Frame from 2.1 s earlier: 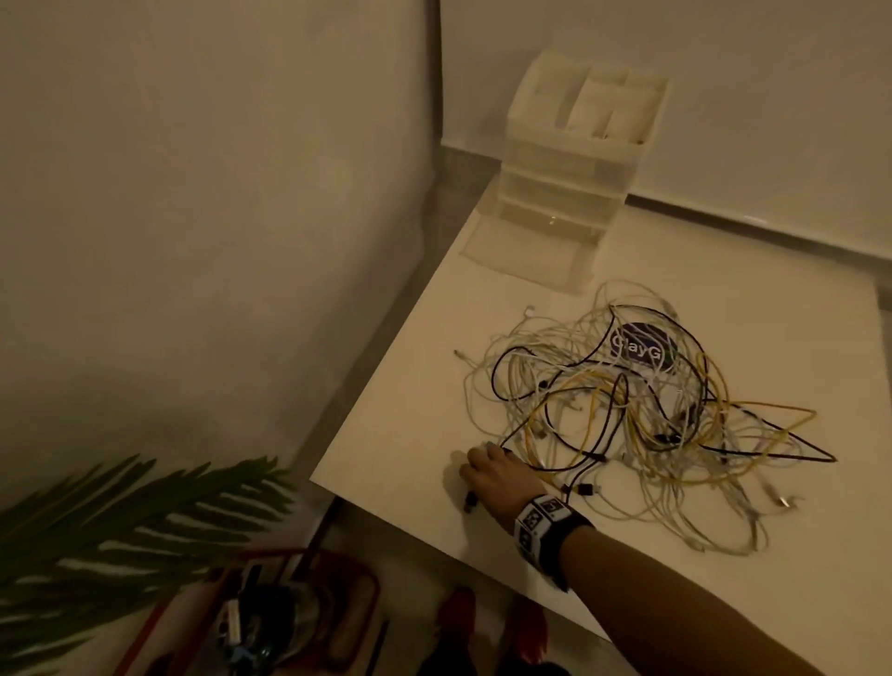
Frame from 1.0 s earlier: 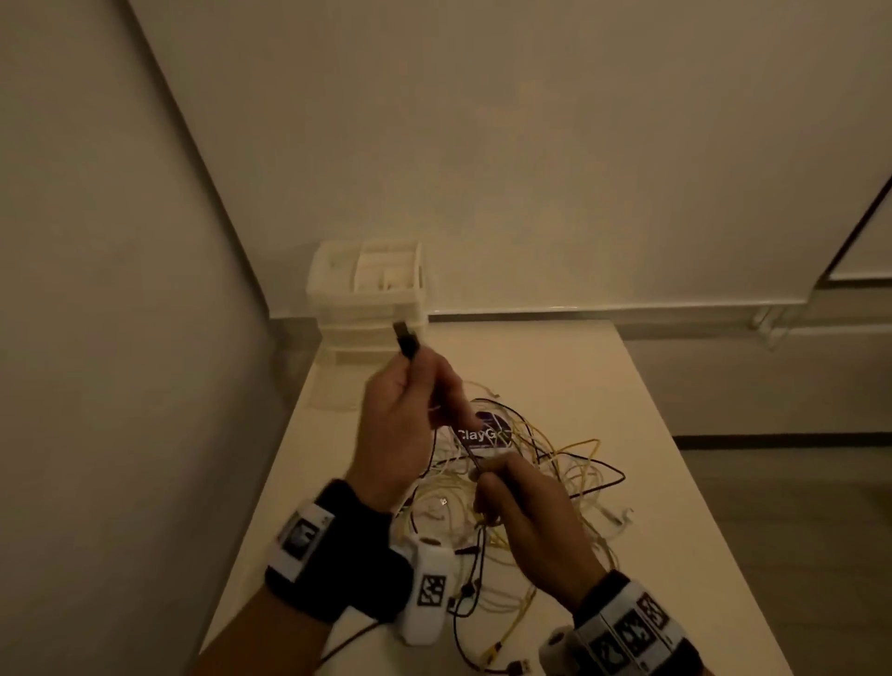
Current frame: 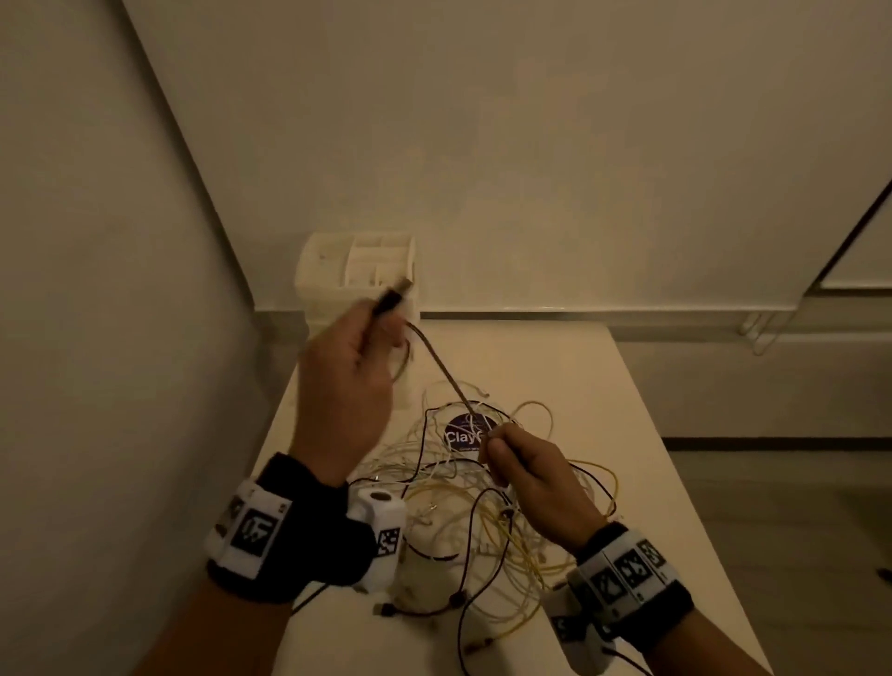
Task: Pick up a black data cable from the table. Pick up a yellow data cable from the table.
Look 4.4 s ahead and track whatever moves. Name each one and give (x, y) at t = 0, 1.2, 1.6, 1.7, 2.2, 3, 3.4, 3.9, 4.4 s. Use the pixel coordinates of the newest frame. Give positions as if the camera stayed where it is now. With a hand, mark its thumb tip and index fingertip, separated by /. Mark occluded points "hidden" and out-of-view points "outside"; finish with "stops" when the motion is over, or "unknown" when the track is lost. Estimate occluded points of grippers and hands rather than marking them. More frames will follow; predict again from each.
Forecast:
dark braided USB cable: (425, 348) (456, 345) (337, 520) (328, 542) outside (357, 445) (420, 392) (456, 396) (317, 477)
black USB cable: (481, 537) (481, 537) (481, 537) (481, 537) (481, 537) (486, 475) (491, 432) (466, 427) (408, 448)
left hand: (395, 308)/(406, 337) (438, 300)/(438, 324) (313, 337)/(334, 379) unknown
right hand: (492, 440)/(483, 463) (516, 449)/(499, 478) unknown

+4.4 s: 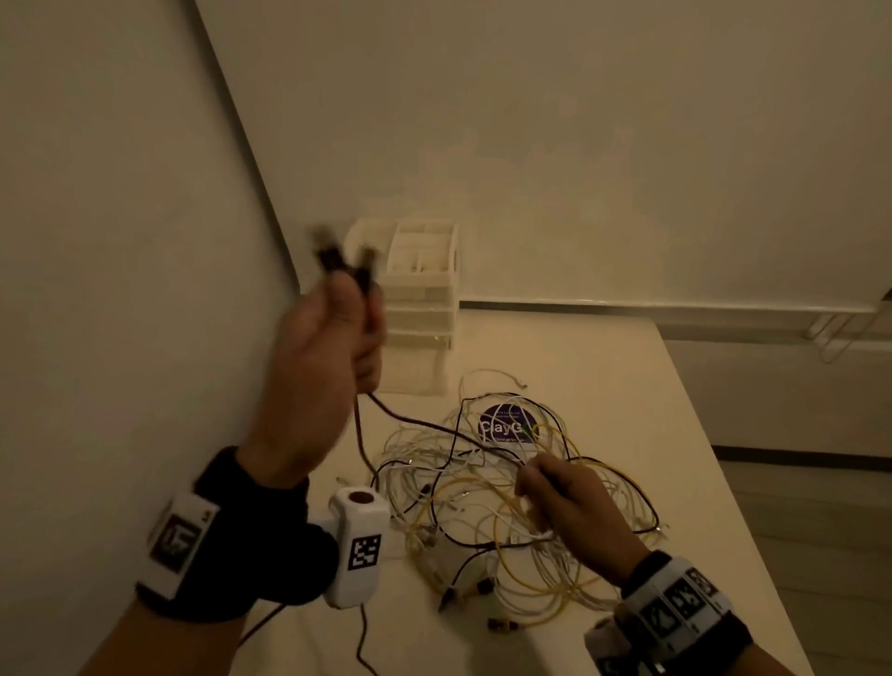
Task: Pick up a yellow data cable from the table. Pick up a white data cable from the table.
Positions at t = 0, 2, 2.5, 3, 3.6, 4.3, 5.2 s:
dark braided USB cable: (361, 446) hidden hidden hidden outside (455, 586) (454, 495)
black USB cable: (446, 429) hidden hidden hidden (391, 656) (484, 588) (466, 493)
yellow USB cable: (551, 585) (551, 585) (551, 585) (551, 585) (550, 579) (556, 446) (470, 463)

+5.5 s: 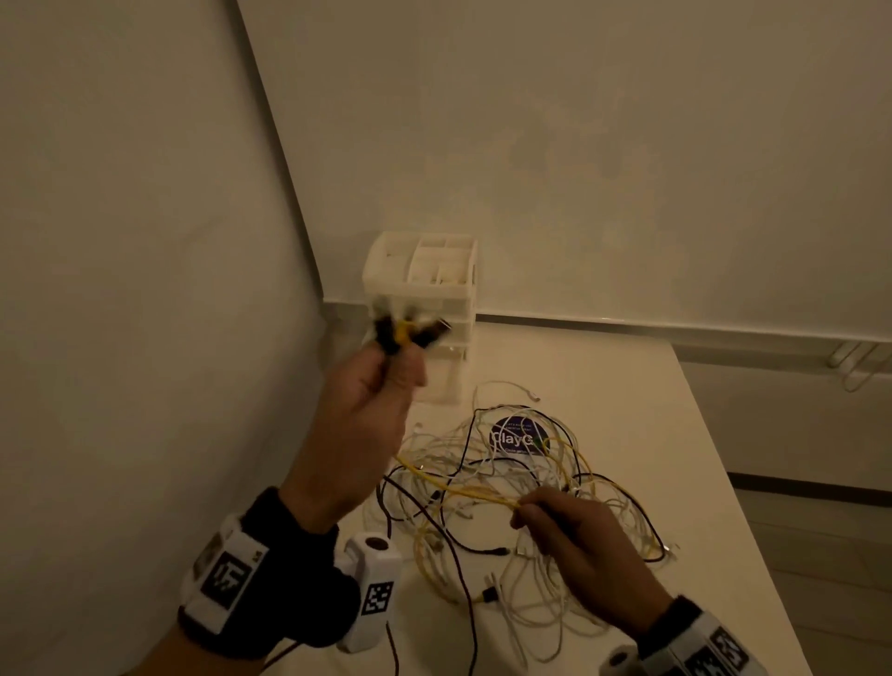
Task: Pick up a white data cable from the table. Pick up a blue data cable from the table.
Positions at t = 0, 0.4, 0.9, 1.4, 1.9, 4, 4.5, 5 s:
dark braided USB cable: (385, 509) (487, 433) (367, 481) (513, 412) (400, 475) hidden hidden (249, 589)
black USB cable: (439, 530) (442, 582) (423, 516) (545, 429) (450, 505) hidden hidden (256, 606)
yellow USB cable: (460, 491) (508, 435) (447, 380) (459, 375) (483, 376) hidden hidden (228, 592)
white USB cable: hidden hidden hidden hidden hidden (502, 597) (502, 597) (491, 556)
left hand: (422, 349)/(426, 380) (517, 449)/(514, 457) (375, 322)/(375, 324) (528, 428)/(539, 421) (424, 321)/(434, 335) unknown
right hand: (526, 506)/(516, 528) (524, 430)/(526, 478) (533, 475)/(528, 506) (548, 426)/(547, 468) (562, 457)/(560, 485) unknown

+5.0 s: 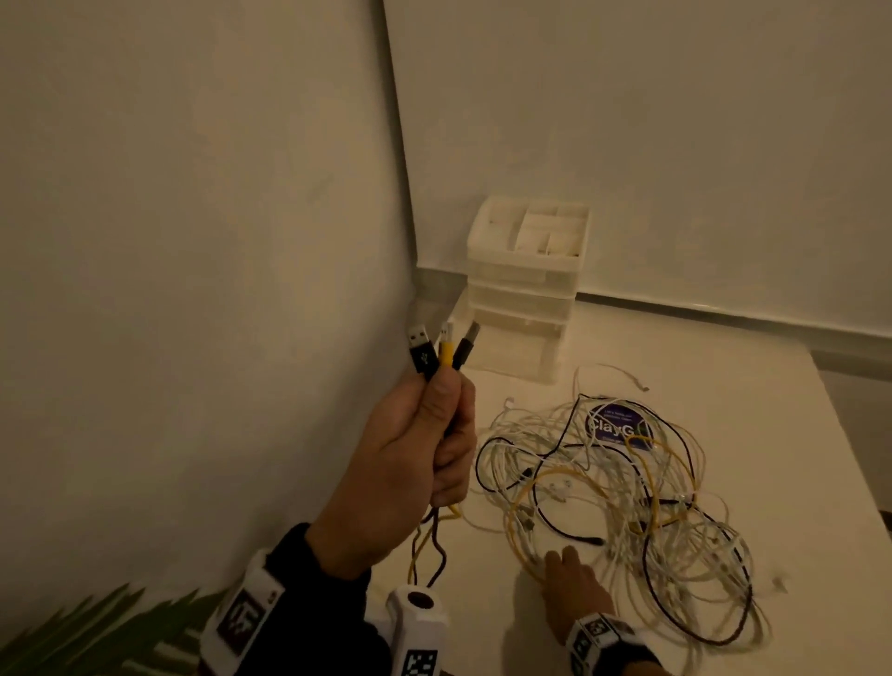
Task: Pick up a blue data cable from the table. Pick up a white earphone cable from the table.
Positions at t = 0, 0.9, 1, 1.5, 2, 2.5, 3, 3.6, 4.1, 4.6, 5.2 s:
dark braided USB cable: (432, 537) (702, 324) (699, 322) (721, 356) (613, 439) (663, 411) (532, 424) (683, 376) (526, 414) (683, 370) (523, 470)
black USB cable: (440, 555) (687, 483) (686, 487) (660, 472) (633, 456) (584, 447) (539, 439) (540, 434) (541, 430) (536, 453) (531, 482)
yellow USB cable: (422, 537) (724, 323) (718, 322) (740, 352) (623, 414) (670, 408) (550, 409) (701, 376) (542, 406) (703, 367) (543, 460)
white USB cable: (592, 544) (822, 356) (813, 352) (775, 355) (681, 420) (698, 427) (629, 356) (733, 404) (609, 349) (725, 394) (646, 413)
left hand: (451, 379)/(467, 426) (754, 344)/(757, 367) (757, 345)/(755, 360) (762, 369)/(767, 389) (589, 266)/(623, 308) (705, 441)/(703, 415) (560, 260)/(564, 290) (712, 403)/(729, 424) (508, 241)/(522, 272) (725, 389)/(734, 374) (580, 313)/(572, 310)
right hand: (549, 579)/(544, 561) (815, 365)/(763, 376) (791, 374)/(752, 372) (737, 390)/(731, 402) (675, 462)/(657, 483) (705, 428)/(688, 460) (712, 506)/(692, 542) (763, 413)/(731, 456) (695, 467)/(688, 500) (739, 393)/(713, 440) (731, 571)/(725, 617)

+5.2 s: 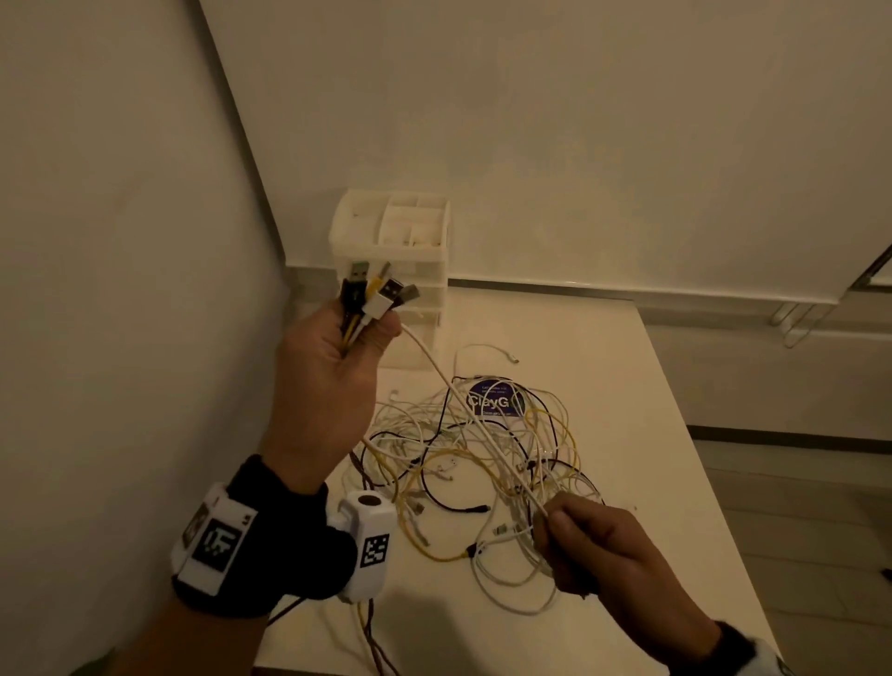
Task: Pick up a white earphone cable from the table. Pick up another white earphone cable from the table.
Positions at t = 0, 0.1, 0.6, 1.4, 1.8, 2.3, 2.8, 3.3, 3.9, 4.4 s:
dark braided USB cable: (360, 471) (368, 492) (336, 534) (272, 620) (262, 599) (402, 504) (483, 484) (441, 464) (511, 390) (434, 485)
black USB cable: (368, 481) (376, 498) (348, 541) (291, 630) (284, 599) (406, 521) (490, 494) (458, 474) (449, 485) (442, 495)
yellow USB cable: (379, 457) (385, 478) (356, 519) (296, 601) (286, 572) (411, 503) (502, 342) (452, 455) (519, 391) (447, 482)
white USB cable: (460, 397) (463, 412) (413, 486) (296, 660) (293, 633) (413, 516) (497, 478) (468, 513) (540, 387) (450, 493)
yellow USB cable with black plug: (439, 456) (439, 456) (439, 456) (439, 456) (429, 465) (533, 431) (525, 357) (494, 449) (508, 415) (510, 370)
left hand: (393, 311)/(397, 307) (393, 330)/(400, 323) unknown

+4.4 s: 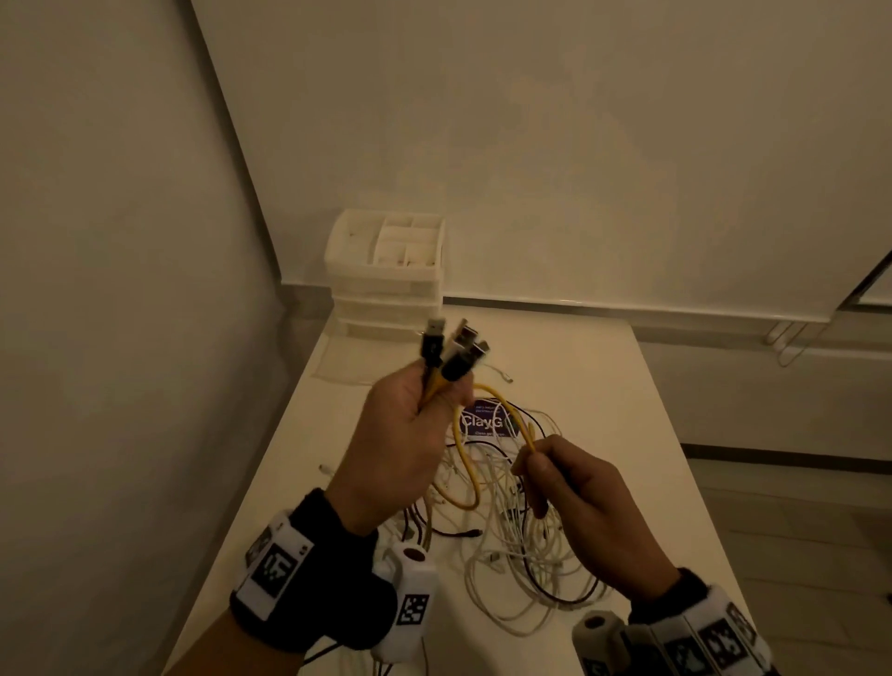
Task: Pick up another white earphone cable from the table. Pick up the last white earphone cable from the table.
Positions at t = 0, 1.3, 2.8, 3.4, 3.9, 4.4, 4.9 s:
dark braided USB cable: (413, 518) (452, 331) hidden hidden hidden (311, 638) (329, 621)
black USB cable: (421, 530) (381, 604) hidden hidden hidden (316, 652) (338, 642)
yellow USB cable: (426, 516) (368, 598) hidden hidden hidden (318, 646) (342, 627)
white USB cable: (429, 527) (418, 605) hidden hidden hidden (325, 658) (350, 652)
yellow USB cable with black plug: (495, 397) (493, 370) hidden hidden hidden outside outside
left hand: (467, 367)/(469, 403) (468, 345)/(471, 332) unknown
right hand: (533, 455)/(516, 476) (521, 435)/(504, 443) unknown

